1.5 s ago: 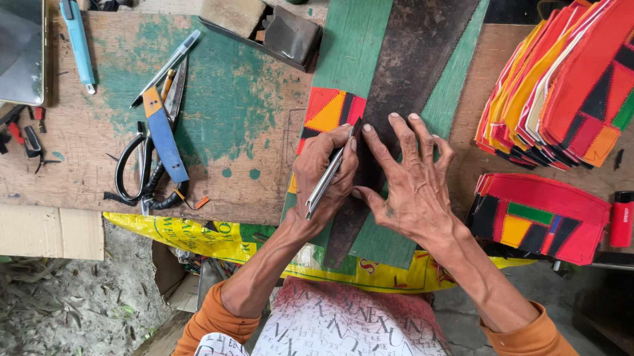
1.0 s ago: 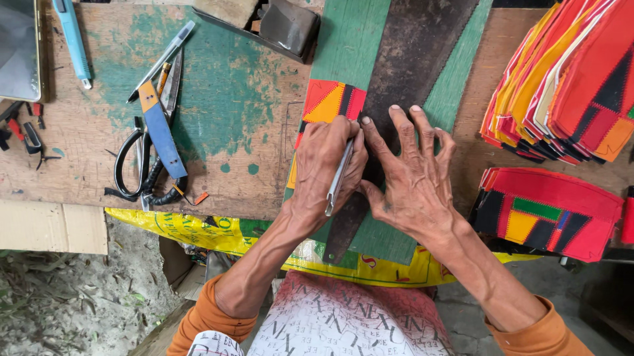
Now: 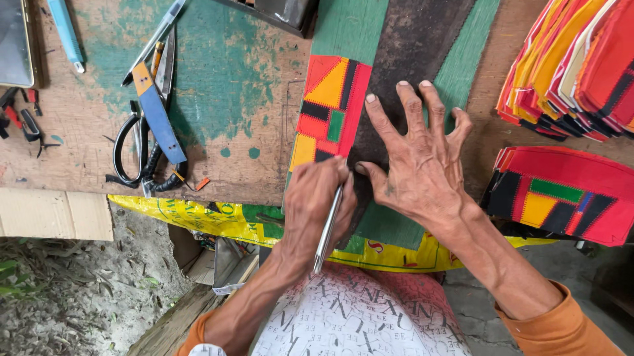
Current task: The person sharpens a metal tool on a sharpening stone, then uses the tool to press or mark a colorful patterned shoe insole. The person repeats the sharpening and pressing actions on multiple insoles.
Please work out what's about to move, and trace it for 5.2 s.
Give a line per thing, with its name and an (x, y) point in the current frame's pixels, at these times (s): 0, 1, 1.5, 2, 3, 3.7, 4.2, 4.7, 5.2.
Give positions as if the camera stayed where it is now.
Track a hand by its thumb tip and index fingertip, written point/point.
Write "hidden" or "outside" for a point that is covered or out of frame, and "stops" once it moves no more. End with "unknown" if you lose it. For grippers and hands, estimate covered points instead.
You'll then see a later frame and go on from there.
silver metal cutter tool: (330, 222) (327, 236) (330, 160) (337, 157) (351, 163) (229, 254) (218, 253) (215, 238) (268, 219)
dark rusty saw blade: (411, 49) (397, 48) (414, 30) (414, 30) (418, 34) (399, 49) (437, 49) stops
red patchwork piece with yellow triangle: (332, 119) (332, 119) (332, 119) (332, 119) (332, 119) (332, 119) (332, 119) (385, 116) (366, 180)
left hand: (351, 183)/(346, 174) (341, 203)/(338, 194) (350, 134)/(346, 120) (357, 123)/(351, 112) (370, 119)/(363, 119) (248, 216)/(246, 214) (235, 219)/(239, 211) (227, 212)/(233, 200) (286, 195)/(286, 178)
right hand: (365, 170)/(371, 102) (363, 176)/(368, 106) (365, 173)/(371, 100) (368, 175)/(371, 102) (374, 173)/(371, 102) (388, 121)/(395, 84) (334, 119)/(352, 51) (421, 195)/(425, 192) (378, 149)/(393, 126)

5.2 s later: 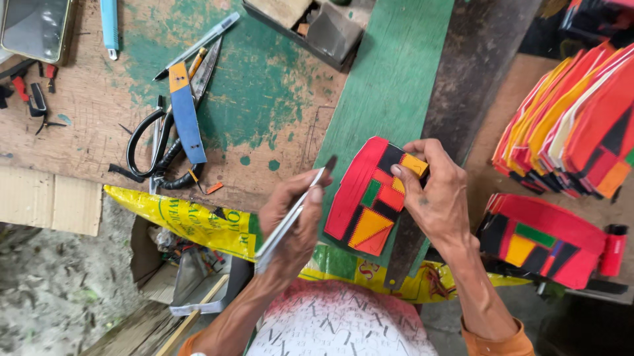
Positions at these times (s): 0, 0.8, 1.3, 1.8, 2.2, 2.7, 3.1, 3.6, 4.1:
silver metal cutter tool: (295, 212) (343, 208) (344, 209) (350, 210) (352, 212) (341, 210) (340, 208) (345, 209) (352, 208)
left hand: (317, 192)/(317, 178) (358, 189)/(358, 176) (359, 188)/(358, 178) (362, 188)/(363, 177) (359, 194)/(361, 182) (355, 189)/(356, 179) (356, 188)/(355, 178) (360, 185)/(359, 178) (366, 186)/(368, 173)
right hand: (396, 168)/(411, 150) (398, 164)/(389, 147) (399, 162)/(389, 146) (398, 163)/(384, 144) stops

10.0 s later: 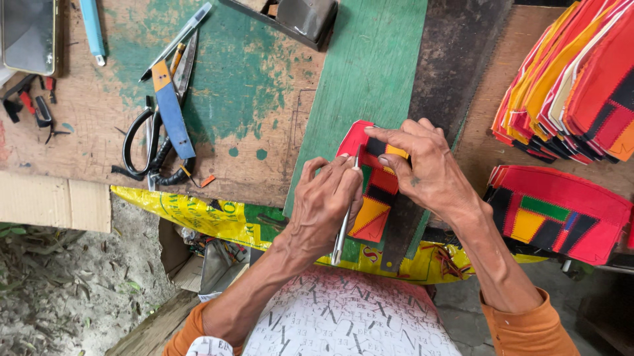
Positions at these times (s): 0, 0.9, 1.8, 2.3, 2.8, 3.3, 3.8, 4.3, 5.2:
silver metal cutter tool: (346, 214) (336, 209) (343, 210) (339, 195) (342, 209) (329, 221) (274, 192) (278, 181) (282, 194)
red patchwork piece with yellow triangle: (372, 182) (371, 181) (372, 181) (372, 179) (373, 181) (370, 174) (361, 183) (569, 199) (578, 212)
left hand: (356, 188)/(355, 178) (352, 182)/(348, 175) (358, 178)/(356, 172) (357, 176)/(354, 170) (362, 170)/(355, 167) (351, 201)/(346, 190) (283, 168)/(278, 156) (289, 154)/(282, 140) (292, 168)/(285, 155)
right hand: (384, 158)/(369, 132) (388, 157)/(369, 130) (387, 158)/(369, 129) (389, 156)/(371, 131) (389, 159)/(369, 130) (386, 156)/(369, 127) (378, 166)/(397, 110) (622, 222)/outside outside

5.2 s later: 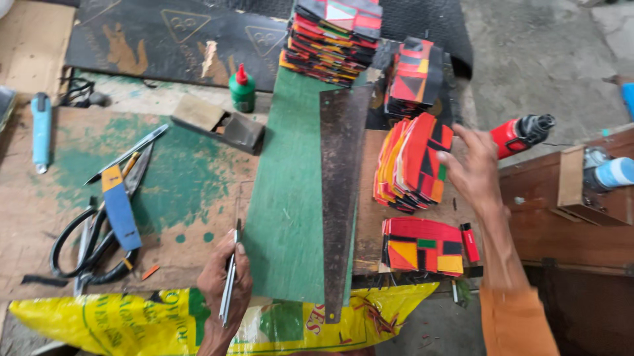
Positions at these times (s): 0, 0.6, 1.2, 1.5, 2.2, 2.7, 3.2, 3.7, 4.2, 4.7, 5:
silver metal cutter tool: (231, 274) (227, 276) (187, 297) (241, 287) (247, 249) (200, 172) (210, 171) (199, 158) (221, 177) (218, 173) (209, 172)
orange-red patchwork piece with black triangle: (428, 158) (444, 167) (278, 216) stops
left hand: (239, 249)/(233, 239) (234, 252)/(228, 244) (195, 268)/(191, 266) (250, 259)/(244, 252) (225, 201)/(241, 194) (224, 154)/(221, 148) (227, 152)/(229, 143) (226, 158)/(228, 151) (228, 155)/(232, 153) (231, 157)/(232, 150) (228, 157)/(227, 150)
right hand: (440, 159)/(454, 133) (457, 158)/(485, 132) (303, 250)/(300, 256) (294, 302)/(283, 312) (261, 265)/(251, 283) (252, 157)/(258, 123) stops

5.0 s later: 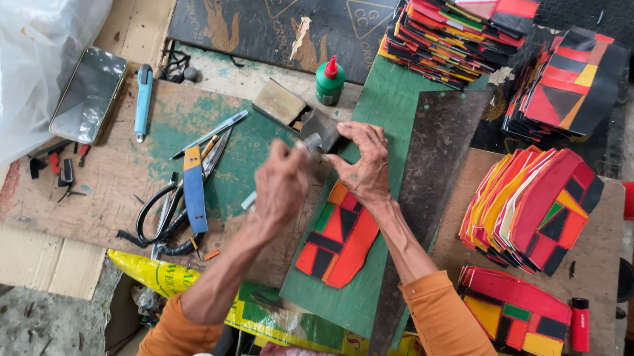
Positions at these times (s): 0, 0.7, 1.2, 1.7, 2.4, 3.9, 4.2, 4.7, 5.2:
silver metal cutter tool: (281, 172) (296, 163) (289, 145) (279, 173) (250, 293) (174, 336) (209, 335) (314, 327) (296, 323)
dark rusty saw blade: (431, 188) (431, 188) (431, 188) (431, 188) (431, 188) (431, 188) (431, 188) (406, 192) (398, 183)
left hand: (303, 159)/(304, 152) (304, 141)/(307, 157) (301, 144)/(303, 164) (303, 161)/(301, 156) (251, 288)/(251, 306) (180, 308)/(225, 301) (242, 301)/(262, 301) (333, 335)/(328, 348) (319, 321)/(321, 328)
right hand: (329, 160)/(340, 131) (328, 162)/(340, 133) (329, 162)/(342, 132) (329, 164)/(340, 135) (349, 186)/(351, 160) (325, 293)/(341, 259) outside/(402, 352) outside/(343, 352) (361, 242)/(371, 216)

